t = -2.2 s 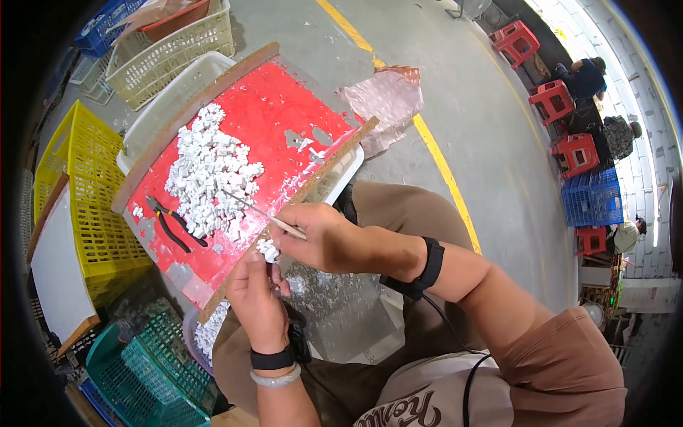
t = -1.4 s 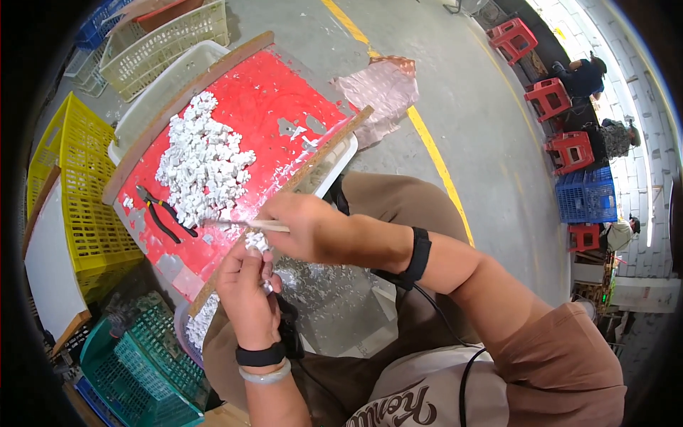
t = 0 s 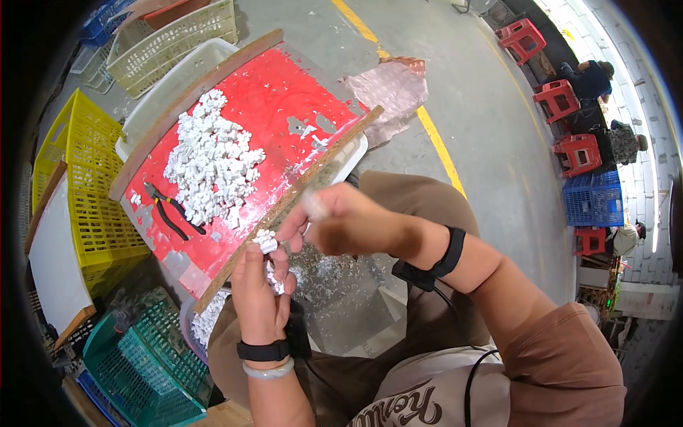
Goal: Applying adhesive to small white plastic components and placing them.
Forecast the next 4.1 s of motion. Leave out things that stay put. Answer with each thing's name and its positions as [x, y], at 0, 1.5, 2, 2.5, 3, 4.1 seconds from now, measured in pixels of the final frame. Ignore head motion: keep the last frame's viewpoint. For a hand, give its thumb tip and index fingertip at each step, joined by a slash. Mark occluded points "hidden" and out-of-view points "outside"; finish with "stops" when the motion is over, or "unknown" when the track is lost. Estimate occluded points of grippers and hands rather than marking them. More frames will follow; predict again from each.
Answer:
thin metal tool with pale handle: [314, 207] [349, 196] [247, 208] [230, 212] [279, 206] [296, 207]
handful of white plastic components: [274, 281] [269, 285] [274, 283] [255, 304] [281, 292] hidden
left hand: [252, 242]/[273, 235] [245, 251]/[256, 250] [250, 254]/[268, 258] [230, 267]/[242, 278] [258, 250]/[265, 245] [272, 253]/[268, 242]
right hand: [304, 239]/[295, 238] [312, 213]/[301, 233] [248, 213]/[254, 206] [232, 228]/[244, 226] [275, 228]/[278, 227] [291, 245]/[284, 232]

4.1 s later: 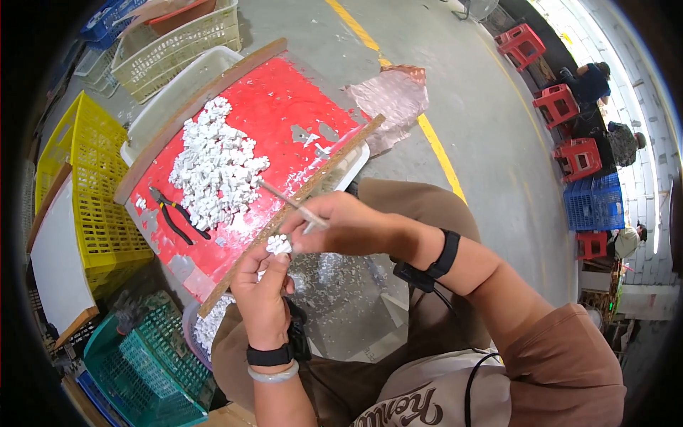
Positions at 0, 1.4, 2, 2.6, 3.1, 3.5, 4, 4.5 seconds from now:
thin metal tool with pale handle: [303, 211] [298, 204] [302, 208] [298, 211] [326, 196] [309, 216] [301, 197] [254, 174]
handful of white plastic components: hidden [268, 282] [281, 291] [278, 285] [198, 396] [245, 383] hidden hidden
small white plastic component: [279, 244] [278, 228] [283, 233] [275, 247] hidden hidden hidden hidden
left hand: [278, 256]/[275, 245] [274, 257]/[274, 261] [271, 253]/[279, 255] [259, 246]/[273, 248] [176, 390]/[174, 379] [231, 390]/[233, 380] [177, 398]/[178, 390] [259, 259]/[264, 252]
right hand: [298, 249]/[291, 236] [289, 234]/[294, 230] [292, 234]/[293, 232] [287, 239]/[284, 236] [312, 190]/[304, 206] [294, 211]/[290, 223] [293, 221]/[286, 224] [259, 186]/[264, 186]

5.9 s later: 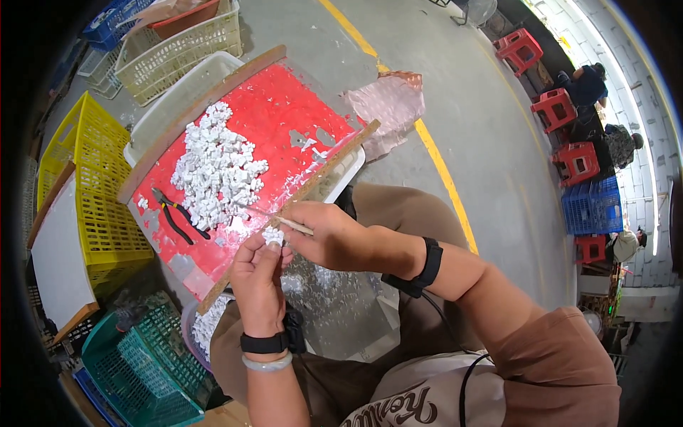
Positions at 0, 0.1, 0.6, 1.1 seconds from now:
thin metal tool with pale handle: [283, 221] [279, 229] [306, 208] [287, 219]

